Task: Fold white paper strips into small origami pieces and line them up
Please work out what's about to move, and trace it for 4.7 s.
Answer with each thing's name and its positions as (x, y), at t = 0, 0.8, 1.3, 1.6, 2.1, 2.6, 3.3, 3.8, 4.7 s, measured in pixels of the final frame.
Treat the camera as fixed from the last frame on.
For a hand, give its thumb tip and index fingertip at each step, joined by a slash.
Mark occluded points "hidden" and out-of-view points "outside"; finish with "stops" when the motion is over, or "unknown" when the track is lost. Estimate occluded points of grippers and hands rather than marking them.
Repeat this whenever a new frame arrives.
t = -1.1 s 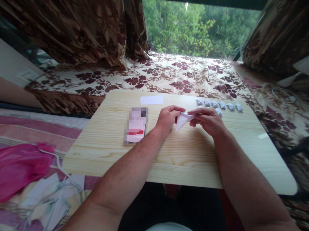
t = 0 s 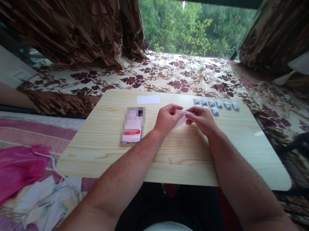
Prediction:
left hand: (185, 113)/(183, 110) (184, 116)/(183, 109) (183, 116)/(184, 110) (184, 117)/(185, 110) (184, 118)/(186, 109) (185, 111)/(181, 114) (183, 111)/(179, 115) (183, 112)/(180, 115) (182, 112)/(179, 113)

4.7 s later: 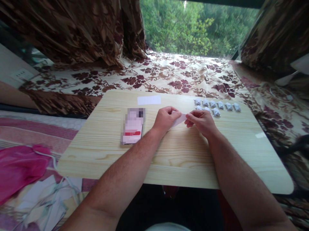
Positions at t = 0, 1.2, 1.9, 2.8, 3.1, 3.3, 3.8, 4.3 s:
partly folded white paper strip: (181, 119) (182, 113) (181, 115) (184, 113) (184, 113) (185, 115) (188, 114) (185, 108)
left hand: (182, 113)/(179, 115) (182, 111)/(179, 106) (181, 114)/(181, 107) (182, 116)/(184, 112) (183, 115)/(184, 112) (181, 111)/(184, 110) (184, 111)/(184, 113) (180, 108)/(180, 110)
right hand: (185, 115)/(186, 121) (194, 111)/(188, 106) (191, 108)/(187, 110) (188, 113)/(188, 113) (189, 113)/(188, 112) (191, 112)/(190, 109) (193, 111)/(191, 105) (192, 109)/(195, 104)

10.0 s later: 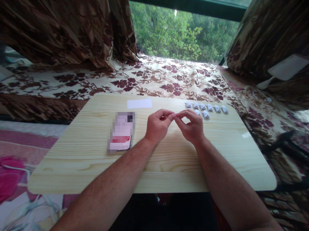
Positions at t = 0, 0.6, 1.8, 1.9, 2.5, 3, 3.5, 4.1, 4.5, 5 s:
partly folded white paper strip: (175, 116) (174, 117) (176, 121) (175, 121) (175, 122) (174, 122) (173, 123) (175, 123) (175, 122) (173, 116)
left hand: (175, 115)/(174, 115) (173, 113)/(171, 114) (176, 116)/(173, 115) (175, 115)/(173, 116) (174, 115)/(172, 116) (174, 116)/(171, 116) (173, 116)/(169, 118) (176, 116)/(171, 121) (175, 116)/(169, 123) (170, 110)/(168, 116)
right hand: (177, 117)/(175, 118) (177, 116)/(178, 117) (175, 116)/(176, 118) (175, 117)/(176, 119) (175, 117)/(175, 119) (174, 118)/(175, 119) (174, 119)/(175, 121) (176, 118)/(176, 120) (175, 116)/(176, 119) (192, 105)/(187, 113)

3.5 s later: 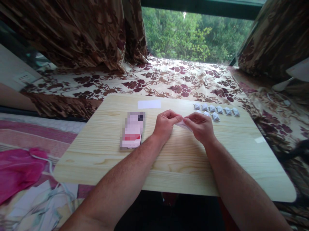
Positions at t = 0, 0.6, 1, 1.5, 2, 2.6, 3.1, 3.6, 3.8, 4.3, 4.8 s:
partly folded white paper strip: (183, 123) (185, 123) (185, 123) (183, 117) (180, 113) (184, 114) (186, 117) (184, 120) (183, 122) (185, 119) (184, 115)
left hand: (183, 117)/(179, 118) (186, 117)/(181, 122) (185, 117)/(179, 124) (181, 111)/(177, 116) (179, 113)/(174, 111) (184, 120)/(182, 117) (184, 118)/(181, 116) (182, 114)/(181, 113) (183, 113)/(182, 117) (185, 118)/(182, 118) (182, 117)/(179, 117)
right hand: (184, 120)/(185, 121) (185, 118)/(186, 120) (185, 117)/(185, 120) (202, 107)/(197, 114) (201, 117)/(197, 115) (188, 116)/(187, 112) (189, 118)/(187, 115) (189, 119)/(185, 116) (189, 120)/(185, 117) (189, 118)/(190, 112) (187, 117)/(192, 114)

